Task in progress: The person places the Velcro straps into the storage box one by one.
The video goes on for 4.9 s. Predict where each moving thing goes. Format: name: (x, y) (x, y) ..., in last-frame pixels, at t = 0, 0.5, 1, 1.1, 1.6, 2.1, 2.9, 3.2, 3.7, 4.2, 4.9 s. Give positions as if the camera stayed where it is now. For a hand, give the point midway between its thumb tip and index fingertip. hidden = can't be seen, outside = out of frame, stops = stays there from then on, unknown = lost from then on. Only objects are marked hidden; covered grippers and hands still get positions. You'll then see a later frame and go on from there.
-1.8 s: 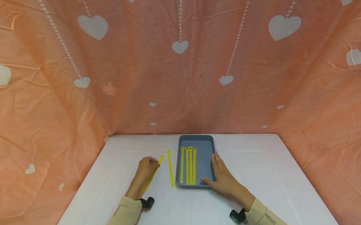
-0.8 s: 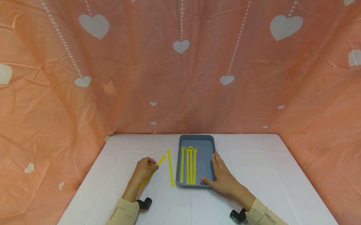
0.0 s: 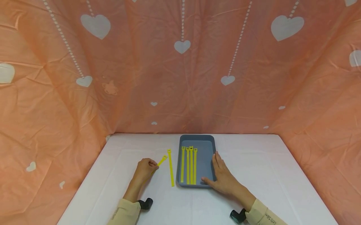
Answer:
yellow Velcro strap: (152, 171) (152, 171) (151, 171) (151, 171) (153, 170) (157, 166) (168, 160) (174, 159) (186, 158) (192, 157) (199, 161)
left hand: (155, 167) (154, 167) (154, 166) (154, 166) (155, 164) (156, 159) (165, 152) (172, 151) (183, 150) (189, 149) (197, 154)

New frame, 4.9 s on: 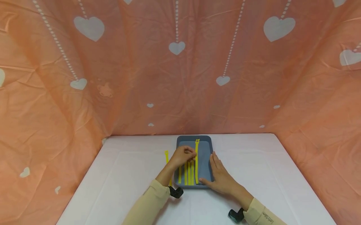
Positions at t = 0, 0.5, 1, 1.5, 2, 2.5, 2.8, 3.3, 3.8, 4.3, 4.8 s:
left hand: (194, 154) (195, 158) (195, 161) (195, 162) (196, 162) (195, 162) (195, 160) (186, 156) (174, 155) (165, 156) (163, 159)

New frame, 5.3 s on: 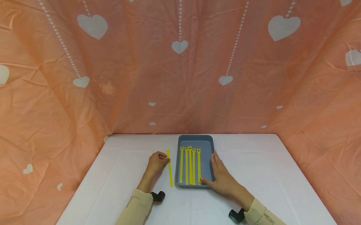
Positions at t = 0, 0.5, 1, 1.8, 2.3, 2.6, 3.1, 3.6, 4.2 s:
yellow Velcro strap: (170, 168) (169, 168) (168, 168) (165, 167) (164, 167) (164, 167) (164, 166) (165, 166) (165, 162)
left hand: (166, 159) (166, 159) (166, 159) (165, 159) (166, 159) (166, 159) (165, 160) (164, 158) (163, 152)

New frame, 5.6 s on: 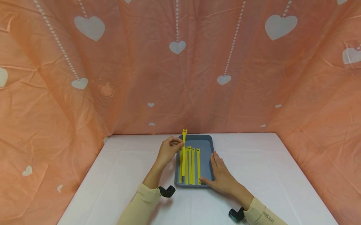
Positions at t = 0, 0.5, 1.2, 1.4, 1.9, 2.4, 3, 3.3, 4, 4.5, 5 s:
yellow Velcro strap: (184, 153) (191, 151) (202, 152) (203, 154) (205, 159) (205, 162) (205, 163) stops
left hand: (181, 143) (189, 141) (198, 143) (199, 145) (201, 152) (202, 155) stops

